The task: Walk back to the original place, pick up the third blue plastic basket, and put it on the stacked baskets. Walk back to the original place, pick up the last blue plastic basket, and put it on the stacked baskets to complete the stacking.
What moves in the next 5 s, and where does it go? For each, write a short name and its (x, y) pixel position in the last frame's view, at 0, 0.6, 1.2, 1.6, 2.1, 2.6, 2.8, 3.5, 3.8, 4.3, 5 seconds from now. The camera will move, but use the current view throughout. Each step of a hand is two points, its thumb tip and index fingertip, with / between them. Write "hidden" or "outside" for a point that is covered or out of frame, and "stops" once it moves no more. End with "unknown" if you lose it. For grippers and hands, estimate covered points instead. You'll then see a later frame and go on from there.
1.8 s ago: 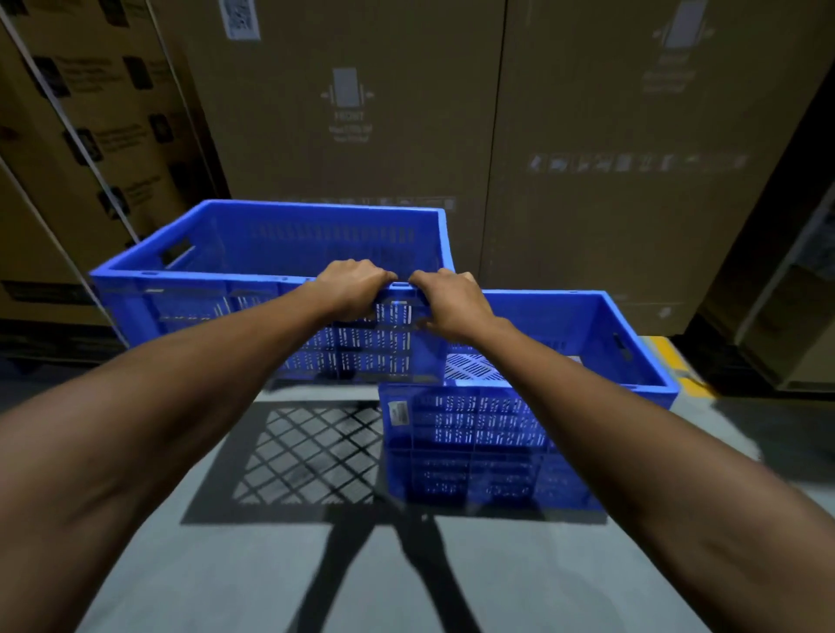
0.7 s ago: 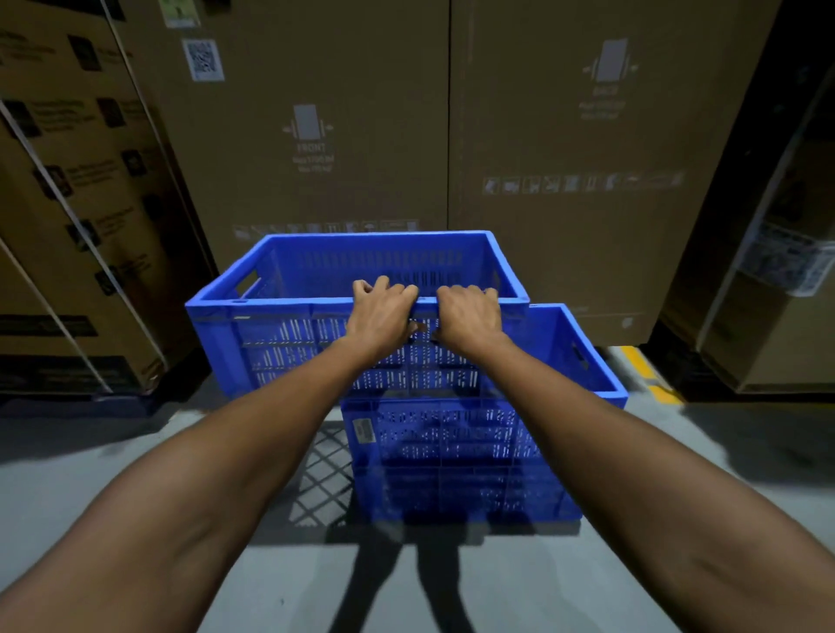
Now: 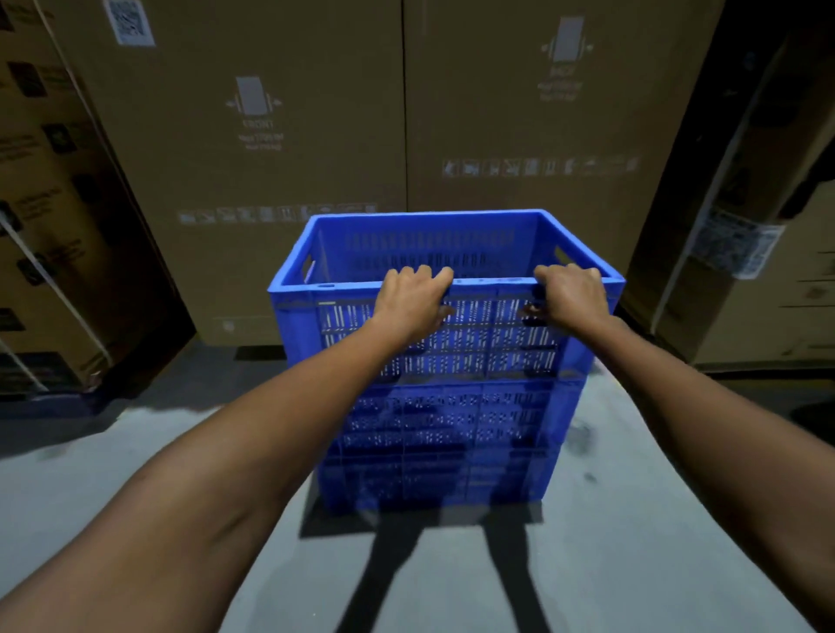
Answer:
left hand: (449, 306)/(438, 277) (423, 245)/(417, 245) (423, 267)/(399, 240) outside unknown
right hand: (520, 308)/(541, 292) (440, 226)/(463, 239) (432, 269)/(466, 248) outside unknown

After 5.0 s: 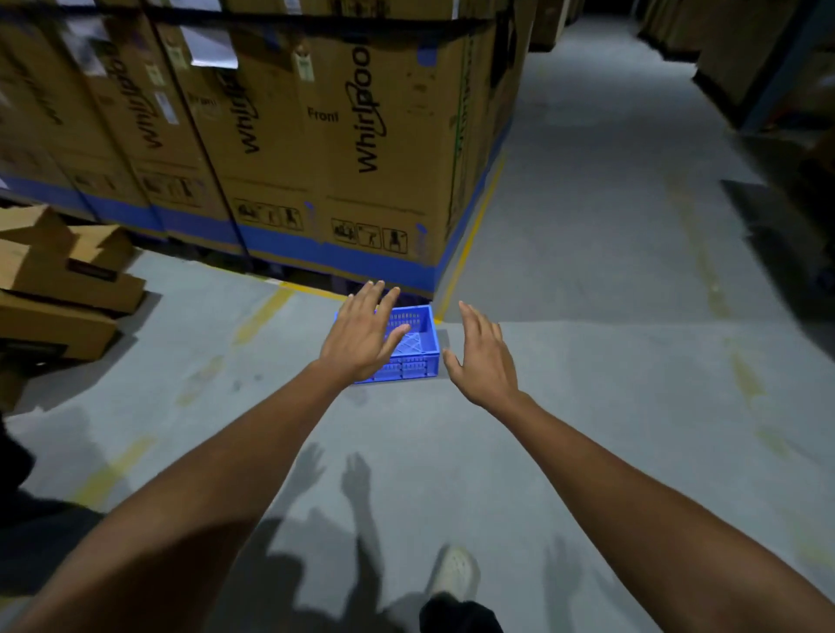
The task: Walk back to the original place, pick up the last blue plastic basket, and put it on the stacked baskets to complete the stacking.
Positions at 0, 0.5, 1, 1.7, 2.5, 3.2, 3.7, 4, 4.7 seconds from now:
blue plastic basket: (402, 345) (402, 345) (402, 345) (390, 358) (403, 335) (522, 254) (729, 283) outside outside
left hand: (404, 323)/(391, 288) (367, 275)/(357, 265) (370, 333)/(364, 322) (366, 377)/(369, 372) (370, 301)/(373, 296) (470, 226)/(490, 200) (681, 217)/(700, 215) outside outside
right hand: (447, 348)/(465, 303) (405, 298)/(414, 274) (398, 347)/(405, 329) (407, 378)/(408, 370) (425, 318)/(428, 309) (539, 235)/(540, 223) (778, 276)/(796, 263) outside outside

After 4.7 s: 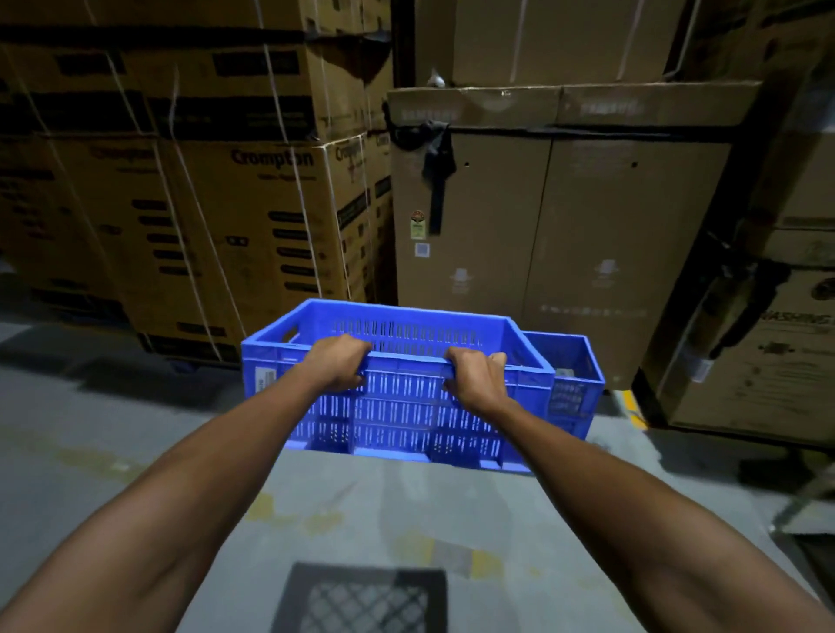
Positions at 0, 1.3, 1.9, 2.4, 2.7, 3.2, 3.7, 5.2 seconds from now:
blue plastic basket: (398, 384) (437, 326) (435, 341) (440, 341) (443, 342) (471, 343) (500, 346) (541, 345)
left hand: (363, 381)/(360, 360) (421, 329)/(420, 322) (420, 336)/(418, 329) (426, 336)/(427, 329) (429, 337)/(429, 329) (458, 337)/(458, 330) (486, 338)/(488, 328) (534, 334)/(528, 319)
right hand: (448, 379)/(448, 367) (457, 330)/(460, 322) (455, 339)/(458, 327) (461, 339)/(464, 326) (465, 340)/(467, 328) (494, 340)/(498, 326) (522, 339)/(528, 336) (557, 332)/(570, 342)

